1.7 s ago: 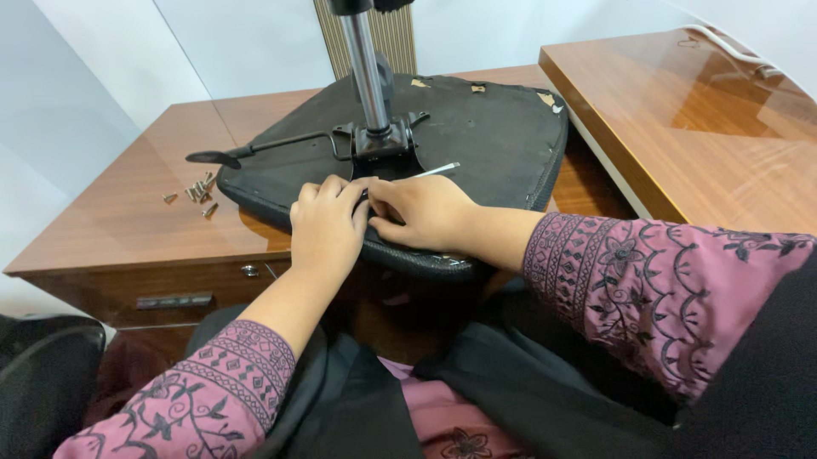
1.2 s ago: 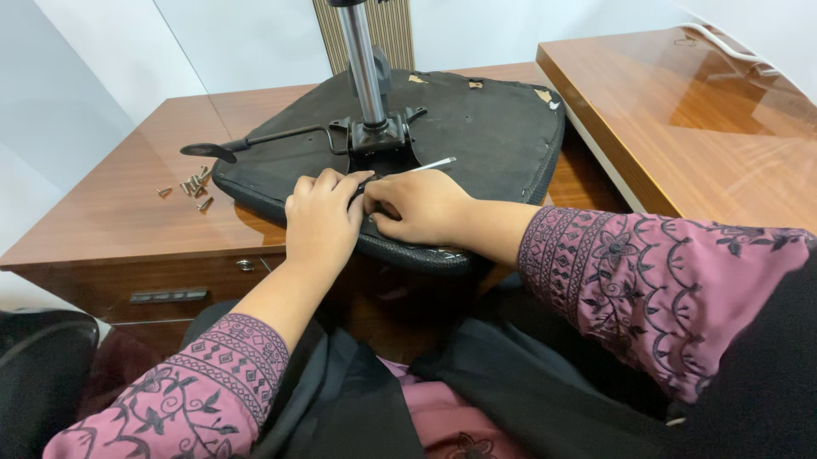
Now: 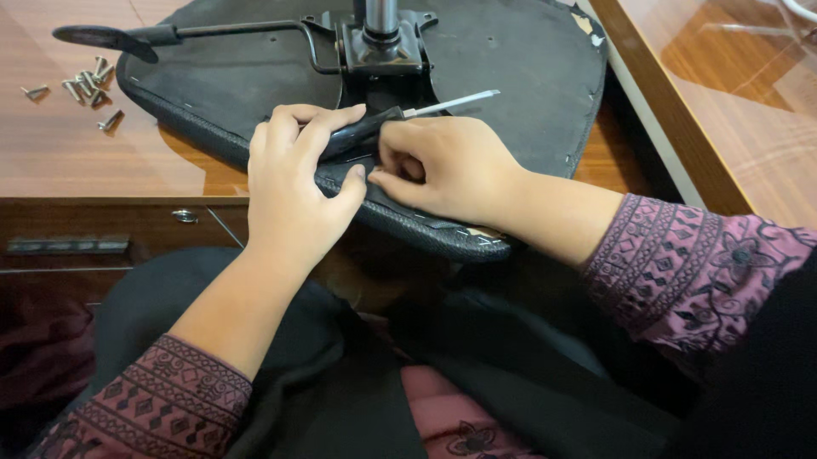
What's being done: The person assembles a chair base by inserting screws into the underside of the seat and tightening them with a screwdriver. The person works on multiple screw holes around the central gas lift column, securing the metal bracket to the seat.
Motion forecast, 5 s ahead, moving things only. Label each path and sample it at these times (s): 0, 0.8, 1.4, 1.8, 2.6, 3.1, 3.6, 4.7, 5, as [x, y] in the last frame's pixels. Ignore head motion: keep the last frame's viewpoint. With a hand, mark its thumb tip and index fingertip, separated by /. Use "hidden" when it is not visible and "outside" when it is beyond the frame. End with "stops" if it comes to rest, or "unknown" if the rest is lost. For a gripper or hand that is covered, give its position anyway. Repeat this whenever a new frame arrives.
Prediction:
black-handled screwdriver: [393, 116] [395, 120] [397, 120] [396, 119] [399, 119] [398, 122] [397, 122] [467, 85] [475, 58]
left hand: [359, 173]/[359, 112] [350, 169]/[360, 114] [349, 168]/[359, 114] [349, 168]/[359, 114] [351, 167]/[362, 115] [351, 170]/[361, 116] [352, 168]/[361, 119] [371, 138]/[359, 82] [365, 161]/[377, 127]
right hand: [380, 183]/[397, 167] [378, 184]/[398, 171] [379, 185]/[399, 171] [381, 186]/[395, 171] [384, 185]/[405, 176] [388, 188]/[400, 173] [385, 187]/[405, 169] [445, 112]/[448, 71] [489, 55]/[476, 44]

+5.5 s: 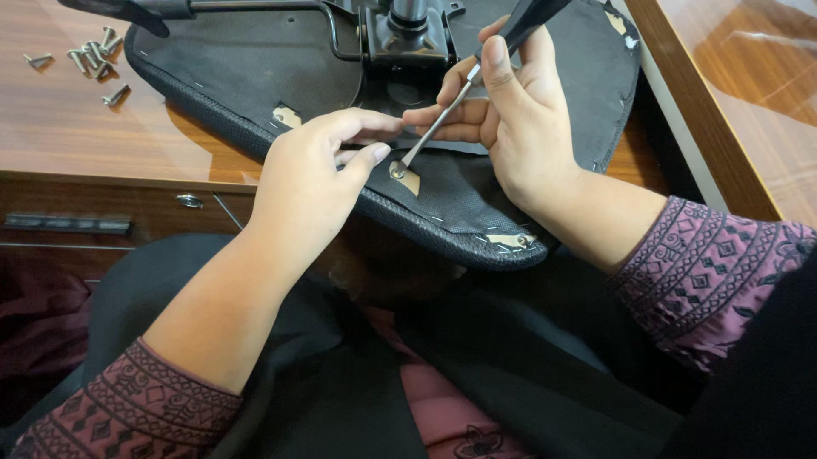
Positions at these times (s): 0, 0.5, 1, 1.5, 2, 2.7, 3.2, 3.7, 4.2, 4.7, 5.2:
black-handled screwdriver: [490, 56] [470, 52] [410, 39] [417, 48] [416, 39] [428, 20] [419, 32] [413, 22] [432, 30] [415, 29] [390, 38]
left hand: [383, 149]/[396, 121] [404, 87]/[403, 57] [431, 42]/[406, 27] [402, 28]/[441, 18] [407, 30]/[417, 15] [347, 25]/[398, 2] [346, 36]/[376, 2] [369, 37]/[392, 10] [356, 37]/[384, 9] [359, 34]/[388, 5] [384, 44]/[404, 26]
right hand: [501, 45]/[484, 35] [451, 69]/[466, 20] [406, 110]/[400, 71] [398, 122]/[399, 113] [396, 122]/[391, 110] [402, 117]/[390, 100] [398, 125]/[388, 112] [400, 122]/[386, 109] [403, 123]/[396, 110] [398, 129]/[388, 112] [395, 135]/[382, 120]

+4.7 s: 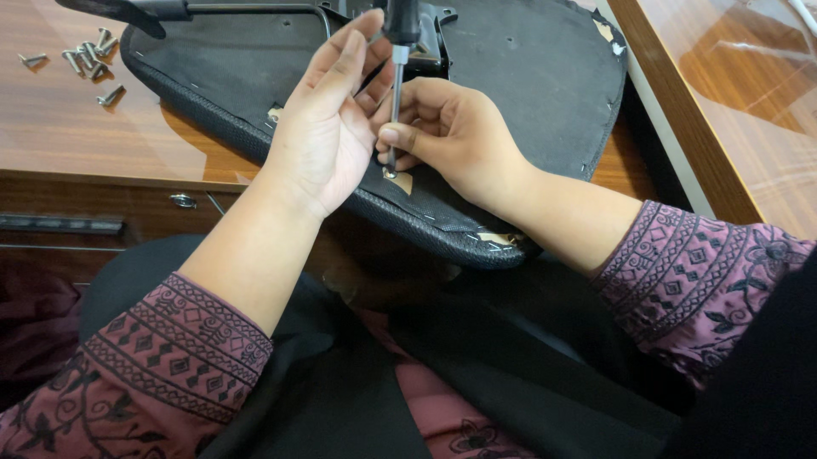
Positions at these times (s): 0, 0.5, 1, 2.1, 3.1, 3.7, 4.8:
black-handled screwdriver: [401, 41] [378, 49] [390, 46] [392, 50] [394, 49] [389, 45] [392, 41]
left hand: [348, 45]/[376, 19] [372, 54]/[390, 37] [377, 58]/[387, 21] [366, 38]/[423, 47] [366, 29]/[407, 11] [361, 19]/[399, 10] [355, 19]/[417, 26]
right hand: [387, 133]/[378, 117] [384, 139]/[372, 125] [381, 141]/[379, 128] [377, 149]/[381, 136] [387, 159]/[379, 139] [393, 136]/[383, 121] [393, 132]/[380, 115]

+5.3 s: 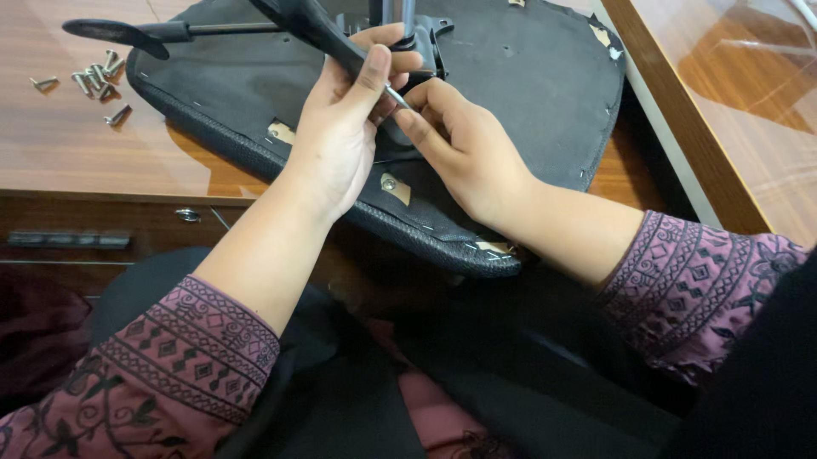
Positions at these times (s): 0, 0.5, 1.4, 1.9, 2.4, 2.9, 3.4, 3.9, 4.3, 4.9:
black-handled screwdriver: [370, 74] [414, 68] [458, 88] [456, 106] [455, 104] [438, 119] [441, 136] [450, 141] [450, 127] [452, 117]
metal bracket with gas lift column and lever: [405, 50] [405, 50] [389, 56] [391, 66] [397, 69] [397, 72] [387, 82] [407, 84] [410, 74] [409, 67]
left hand: [377, 55]/[399, 33] [389, 73]/[390, 35] [315, 120]/[302, 91] [354, 168]/[350, 137] [354, 165]/[344, 133] [372, 173]/[335, 132] [372, 191]/[341, 139] [353, 170]/[358, 133] [349, 157]/[353, 128] [346, 151]/[356, 121]
right hand: [412, 119]/[412, 118] [442, 89]/[460, 88] [482, 100]/[483, 104] [482, 110]/[481, 103] [479, 110]/[467, 90] [463, 121]/[465, 110] [457, 131]/[471, 130] [468, 137]/[480, 135] [472, 127]/[483, 126] [474, 120]/[478, 113]

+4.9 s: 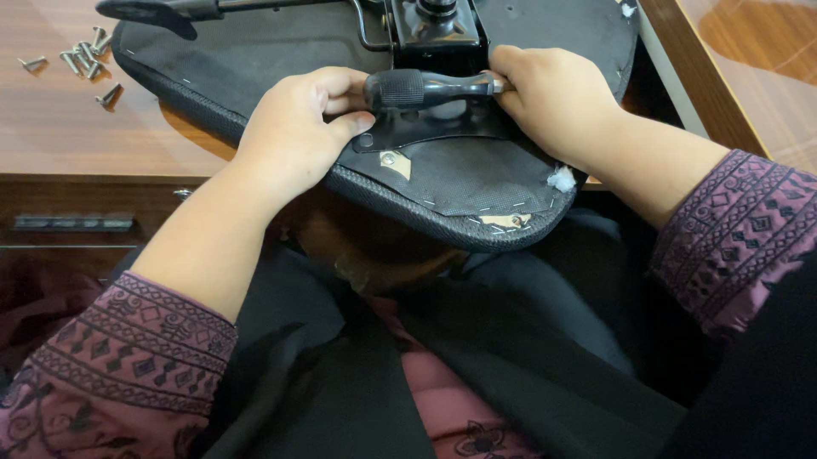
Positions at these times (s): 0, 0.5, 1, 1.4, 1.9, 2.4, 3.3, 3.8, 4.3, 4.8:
black-handled screwdriver: [475, 84] [486, 88] [494, 87] [504, 85] [501, 92] [504, 106] [455, 130] [464, 117] [537, 26] [572, 34]
metal bracket with gas lift column and lever: [437, 26] [445, 31] [450, 26] [458, 28] [458, 36] [462, 48] [471, 45] stops
silver screw: [108, 94] [108, 94] [108, 94] [108, 94] [108, 94] [108, 94] [108, 94] [258, 109] [463, 130] [499, 186]
left hand: [367, 121]/[377, 89] [387, 115]/[396, 78] [394, 116]/[413, 74] [410, 121]/[425, 84] [406, 129]/[419, 92] [404, 146]/[416, 103] [144, 136]/[116, 111] [117, 97]/[122, 94] [440, 109]/[434, 87] [496, 170]/[494, 158]
right hand: [498, 86]/[502, 79] [512, 93]/[513, 86] [511, 79]/[517, 76] [520, 78]/[528, 79] [532, 92]/[527, 85] [539, 106]/[535, 100] [461, 161]/[497, 148] [482, 138]/[505, 147] [557, 75]/[525, 61] [562, 84]/[555, 55]

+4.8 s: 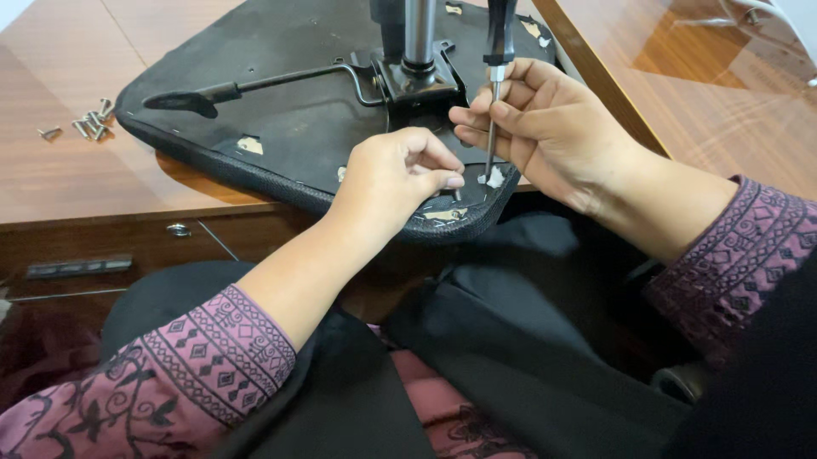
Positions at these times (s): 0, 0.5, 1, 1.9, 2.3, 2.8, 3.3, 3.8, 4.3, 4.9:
black-handled screwdriver: [498, 61] [523, 63] [522, 54] [490, 55] [486, 52] [494, 51] [507, 45] [502, 55] stops
silver screw: [457, 191] [454, 199] hidden hidden hidden [466, 180] [463, 186] [464, 187] [467, 192] [476, 194]
left hand: [456, 180]/[453, 169] [457, 192]/[451, 179] [462, 187]/[450, 171] [468, 187]/[462, 169] [468, 192]/[463, 174] [468, 189]/[459, 175] [453, 190]/[460, 171] [453, 191]/[459, 173] [460, 199]/[454, 179] [497, 94]/[480, 62]
right hand: [497, 102]/[488, 79] [504, 96]/[498, 80] [505, 97]/[499, 71] [481, 103]/[460, 78] [479, 102]/[466, 80] [485, 101]/[474, 76] [496, 92]/[477, 65] [491, 101]/[466, 73] [486, 106]/[453, 88] [492, 106]/[470, 90]

